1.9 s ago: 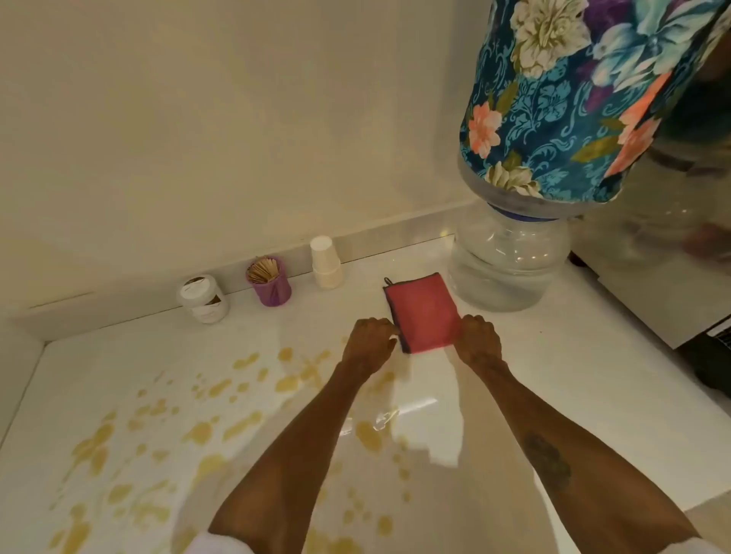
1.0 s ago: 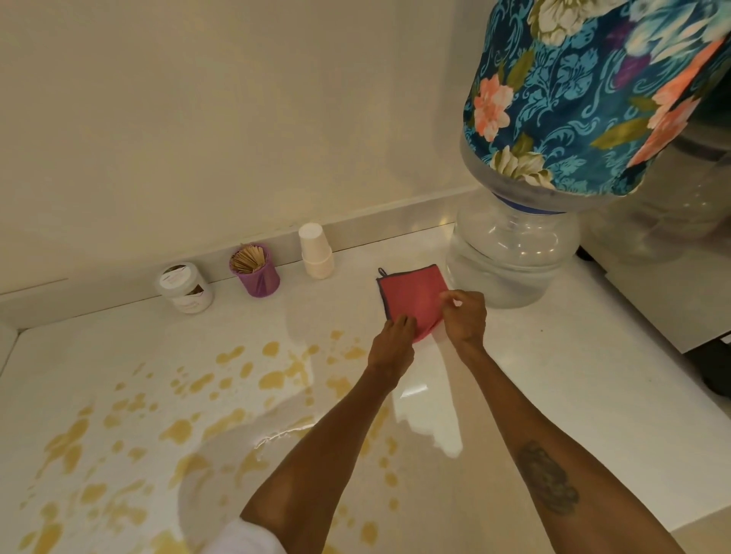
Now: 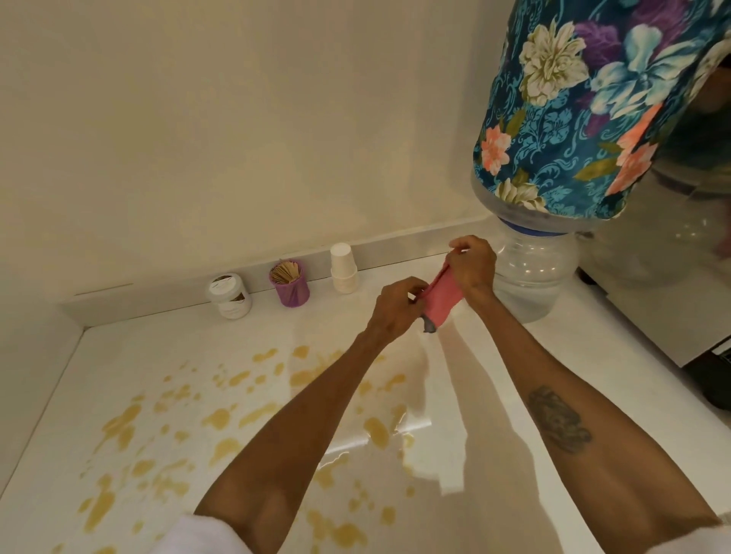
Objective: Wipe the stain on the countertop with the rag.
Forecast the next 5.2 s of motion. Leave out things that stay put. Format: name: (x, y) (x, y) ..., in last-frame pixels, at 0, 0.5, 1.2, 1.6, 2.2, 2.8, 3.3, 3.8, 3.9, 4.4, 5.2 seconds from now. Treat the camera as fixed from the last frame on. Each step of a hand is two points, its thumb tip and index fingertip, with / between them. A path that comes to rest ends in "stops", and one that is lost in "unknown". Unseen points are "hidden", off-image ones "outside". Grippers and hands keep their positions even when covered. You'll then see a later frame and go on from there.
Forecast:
pink rag with gray trim: (441, 297) (397, 339) (391, 363) (396, 360) (355, 358) (321, 348) (306, 346) (266, 380) (258, 366) (217, 389) (181, 393)
left hand: (422, 303)/(426, 288) (353, 350)/(352, 338) (260, 376)/(260, 367) (164, 386)/(162, 369) (95, 402)/(95, 398) (95, 414)/(90, 394) (86, 414)/(90, 392) (86, 416)/(87, 394) (86, 416)/(87, 393) (64, 427)/(74, 401) (60, 431)/(68, 404)
right hand: (454, 255)/(450, 245) (401, 349)/(402, 343) (401, 363)/(396, 358) (379, 354)/(388, 332) (337, 362)/(344, 336) (295, 349)/(306, 325) (282, 346)/(296, 323) (245, 381)/(249, 354) (237, 368)/(244, 342) (198, 390)/(201, 366) (155, 399)/(160, 374)

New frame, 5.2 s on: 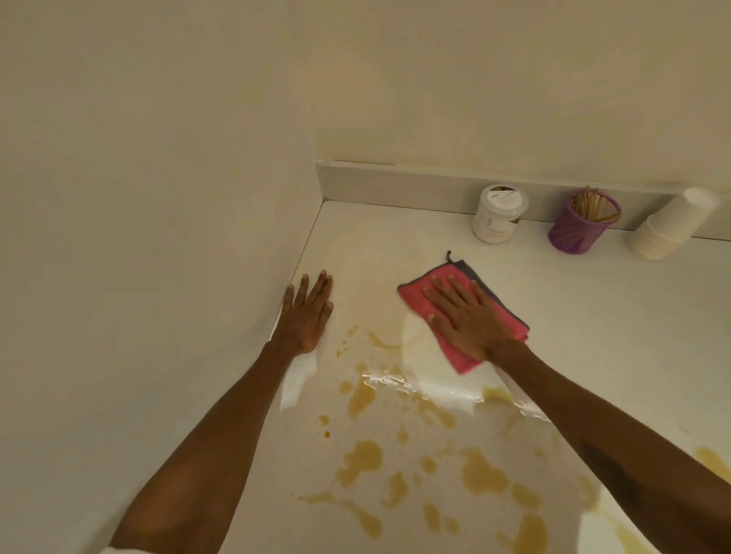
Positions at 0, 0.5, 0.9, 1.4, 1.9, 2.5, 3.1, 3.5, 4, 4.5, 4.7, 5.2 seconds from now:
pink rag with gray trim: (461, 314) (417, 362) (406, 346) (423, 431) (380, 512) outside (486, 469) (579, 477) (453, 482) outside outside outside
left hand: (329, 303)/(326, 276) (327, 304)/(325, 277) (326, 307)/(325, 280) (315, 355)/(315, 324) (313, 379)/(314, 346) (316, 406)/(315, 371) (338, 421)/(335, 378) (339, 421)/(337, 378) (339, 418)/(335, 378) (345, 402)/(336, 396) (362, 389)/(347, 378) (388, 390)/(362, 354)
right hand: (428, 309)/(424, 281) (397, 381)/(375, 352) (376, 351)/(369, 317) (399, 442)/(374, 409) (354, 547)/(327, 504) outside/(373, 547) (449, 475)/(439, 430) (543, 463)/(532, 415) (426, 486)/(422, 441) outside/(719, 517) (701, 526)/(709, 476) outside

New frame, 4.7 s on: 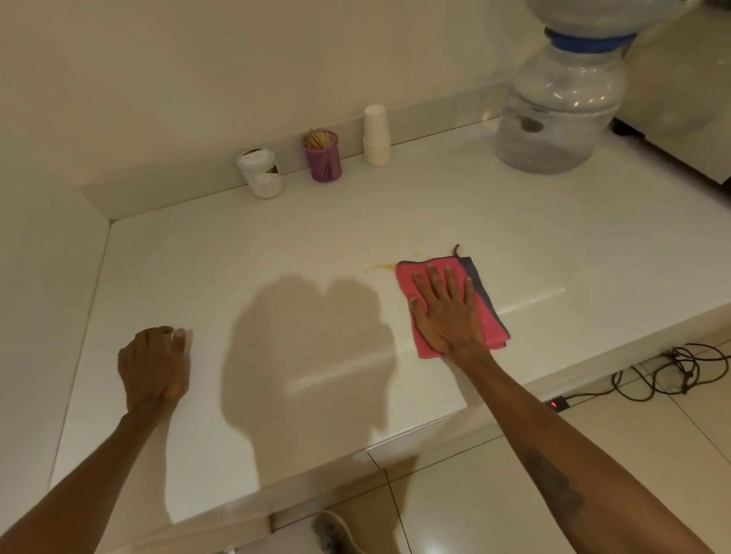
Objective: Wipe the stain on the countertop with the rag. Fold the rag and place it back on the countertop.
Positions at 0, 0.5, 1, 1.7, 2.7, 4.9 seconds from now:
pink rag with gray trim: (449, 306) (491, 286) (409, 320) (301, 339) (425, 328) (275, 238)
left hand: (178, 344)/(168, 346) (196, 331)/(171, 320) (194, 331)/(170, 319) (183, 340)/(172, 321) (182, 341)/(175, 321) (211, 226)/(250, 239)
right hand: (419, 298)/(423, 270) (458, 269)/(466, 247) (383, 325)/(367, 301) (271, 360)/(265, 331) (384, 324)/(390, 298) unknown

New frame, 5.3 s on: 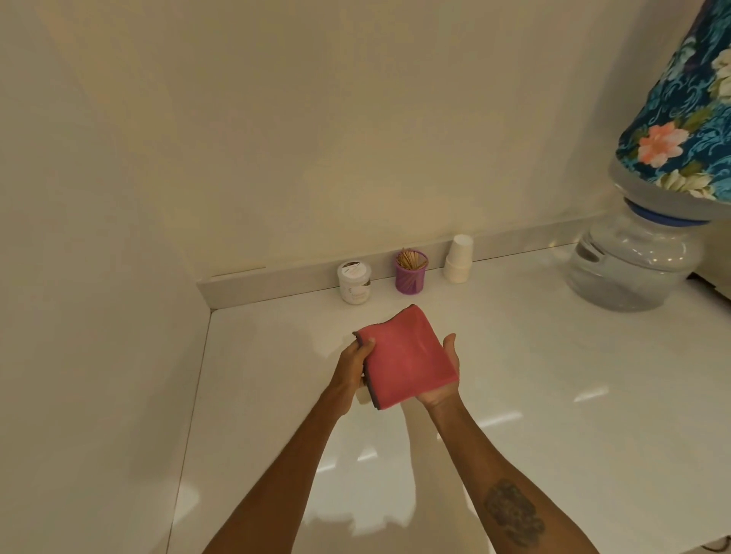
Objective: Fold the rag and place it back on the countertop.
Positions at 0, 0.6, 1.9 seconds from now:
pink rag with gray trim: (405, 356) (483, 320) (564, 302)
left hand: (376, 339)/(377, 337) (463, 303)/(453, 296) (543, 290)/(534, 294)

